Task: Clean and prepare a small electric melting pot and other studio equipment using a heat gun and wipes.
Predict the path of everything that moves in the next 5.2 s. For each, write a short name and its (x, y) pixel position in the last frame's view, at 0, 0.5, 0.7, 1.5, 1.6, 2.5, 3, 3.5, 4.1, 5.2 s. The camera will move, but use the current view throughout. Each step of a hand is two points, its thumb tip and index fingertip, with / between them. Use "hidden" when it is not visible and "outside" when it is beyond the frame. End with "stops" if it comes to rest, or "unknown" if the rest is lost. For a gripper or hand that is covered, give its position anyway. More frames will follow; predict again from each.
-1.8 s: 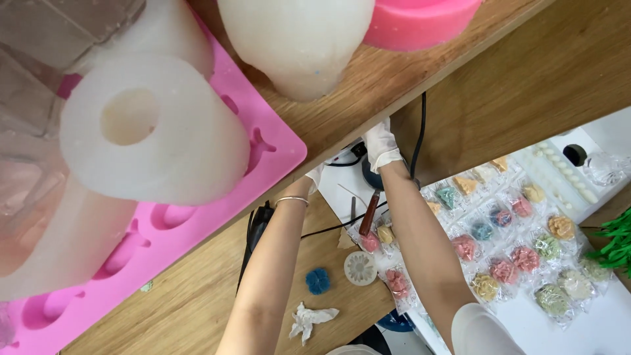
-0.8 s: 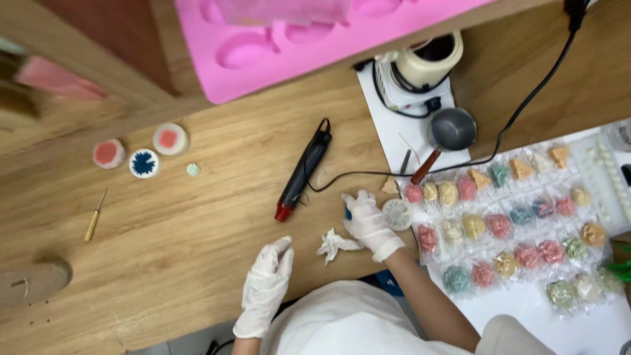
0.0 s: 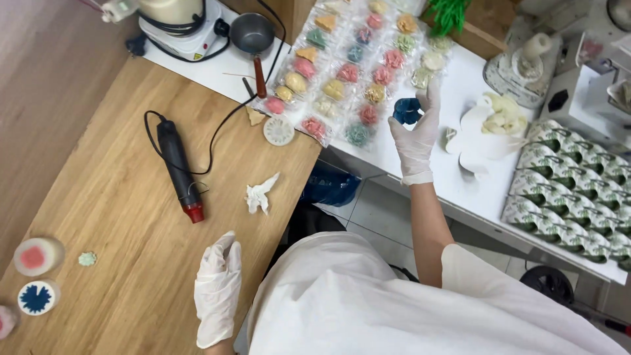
crumpled white wipe: (260, 194) (260, 194) (238, 195) (306, 144) (314, 148) (298, 171) stops
dark blue wax flower: (407, 110) (414, 149) stops
round translucent white silicone mold: (279, 130) (279, 130) (279, 130) (279, 130) (279, 130) (279, 130) (279, 130) (295, 121) (368, 156) hidden
left hand: (237, 249)/(231, 240) (240, 280)/(229, 269) (229, 308)/(217, 298) (253, 261)/(240, 252) (260, 246)/(247, 237) (314, 155)/(307, 150) (317, 136)/(276, 114) (313, 127)/(280, 107) (384, 191)/(340, 150) (225, 316)/(204, 308)
right hand: (390, 122)/(434, 85) (351, 155)/(367, 129) (244, 212)/(233, 183) (306, 155)/(295, 149) (312, 153)/(303, 149) (317, 148)/(308, 147) (453, 101)/(464, 91) (359, 152)/(350, 139) (369, 147)/(358, 134) unknown

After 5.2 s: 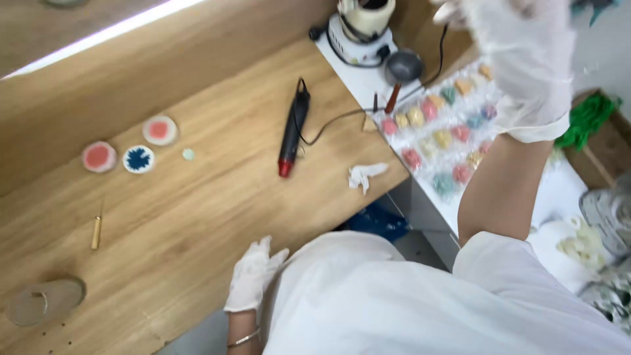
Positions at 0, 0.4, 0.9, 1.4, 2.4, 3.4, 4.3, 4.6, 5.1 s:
black heat gun with red nozzle: (294, 132) (294, 132) (294, 132) (294, 132) (294, 132) (294, 132) (283, 149) (280, 130) (258, 25)
crumpled white wipe: (365, 176) (354, 175) (336, 182) stops
left hand: (287, 255)/(268, 240) (302, 259)/(284, 247) (304, 260)/(284, 247) (314, 260)/(296, 253) (253, 291)/(236, 283) (259, 220)/(247, 195) (299, 145)/(278, 126) (243, 91)/(274, 99) outside

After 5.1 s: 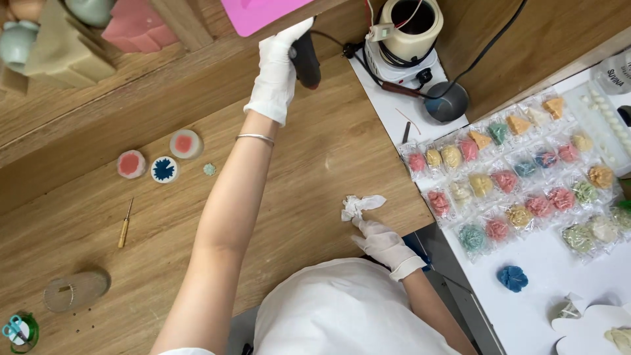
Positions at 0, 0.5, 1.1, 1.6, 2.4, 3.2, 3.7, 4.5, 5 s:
black heat gun with red nozzle: (306, 59) (317, 55) (305, 48) (303, 48) (319, 40) (320, 44) (298, 51) (313, 47) (337, 43)
crumpled white wipe: (360, 206) (356, 191) (358, 189) (357, 187) (353, 180) stops
left hand: (300, 23)/(298, 26) (332, 27)/(324, 27) (328, 43)/(317, 47) (322, 40)/(311, 37) (334, 27)/(324, 28) (334, 25)/(324, 38) (313, 26)/(303, 42) (329, 23)/(315, 29) (346, 19)/(329, 14)
right hand: (353, 239)/(355, 221) (346, 197)/(353, 198) (356, 196)/(358, 197) (361, 196)/(364, 196) (365, 200)/(366, 197) stops

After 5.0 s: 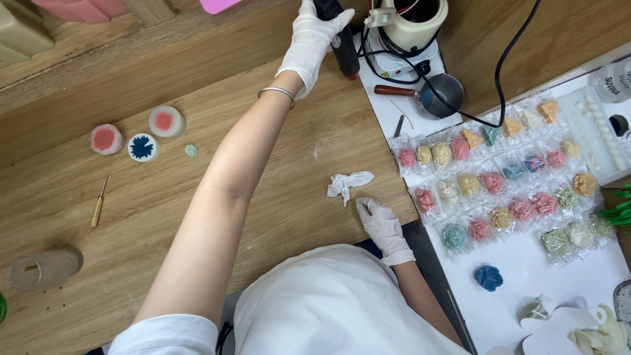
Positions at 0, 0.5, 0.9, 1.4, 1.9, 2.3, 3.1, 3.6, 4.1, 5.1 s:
black heat gun with red nozzle: (341, 39) (335, 41) (318, 52) (299, 51) (291, 37) (301, 37) (224, 61) (182, 57) (229, 63) (279, 76)
crumpled white wipe: (348, 184) (348, 184) (348, 184) (348, 184) (348, 184) (348, 184) (326, 65) (297, 60) (315, 105) (345, 134)
left hand: (353, 14)/(334, 6) (351, 21)/(331, 13) (339, 37)/(319, 20) (320, 40)/(299, 23) (309, 25)/(293, 19) (313, 22)/(292, 11) (217, 44)/(186, 33) (194, 50)/(149, 33) (239, 59)/(206, 43) (290, 67)/(264, 52)
right hand: (359, 206)/(360, 203) (360, 206)/(360, 203) (360, 206)/(361, 203) (359, 206)/(360, 203) (360, 205)/(361, 202) (357, 201)/(358, 195) (314, 79)/(320, 62) (306, 79)/(296, 57) (322, 127)/(311, 105) (346, 156)/(335, 144)

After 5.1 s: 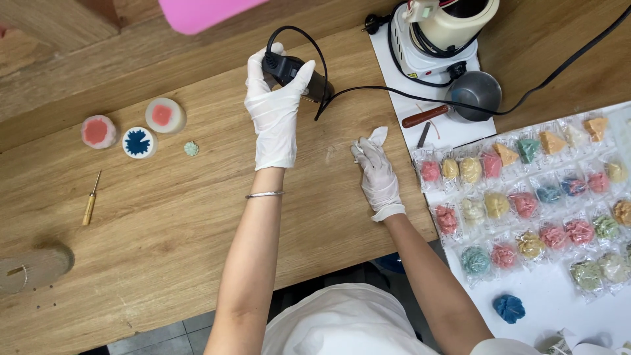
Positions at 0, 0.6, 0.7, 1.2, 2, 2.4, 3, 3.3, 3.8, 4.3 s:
black heat gun with red nozzle: (298, 77) (336, 68) (340, 69) (358, 70) (305, 83) (289, 90) (308, 93) (329, 88) (357, 86) (335, 88)
left hand: (312, 66)/(281, 46) (347, 61)/(320, 41) (351, 60)/(324, 40) (366, 62)/(342, 44) (317, 71)/(289, 51) (299, 76)/(273, 59) (320, 81)/(293, 62) (344, 78)/(318, 58) (374, 80)/(349, 58) (354, 83)/(329, 59)

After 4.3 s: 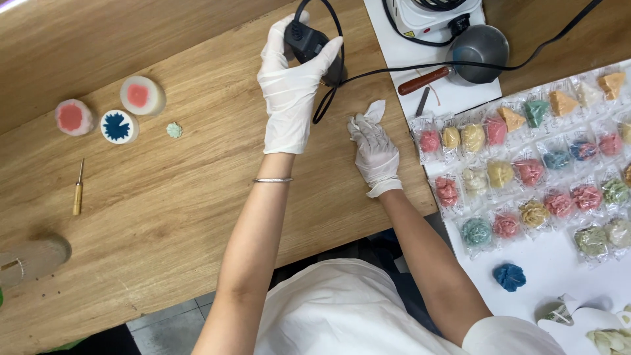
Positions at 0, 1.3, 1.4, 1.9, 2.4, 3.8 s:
black heat gun with red nozzle: (317, 52) (158, 107) (157, 105) (176, 111) (243, 111) (289, 102)
crumpled white wipe: (368, 116) (299, 32) (278, 67) (321, 100) (377, 151) (386, 144)
left hand: (340, 45)/(308, 16) (173, 98)/(121, 78) (172, 97)/(120, 78) (198, 103)/(150, 81) (262, 104)/(225, 79) (301, 99)/(271, 80)
right hand: (360, 136)/(350, 124) (299, 30)/(307, 15) (284, 53)/(285, 33) (315, 116)/(301, 109) (365, 166)/(357, 152) (375, 161)/(366, 147)

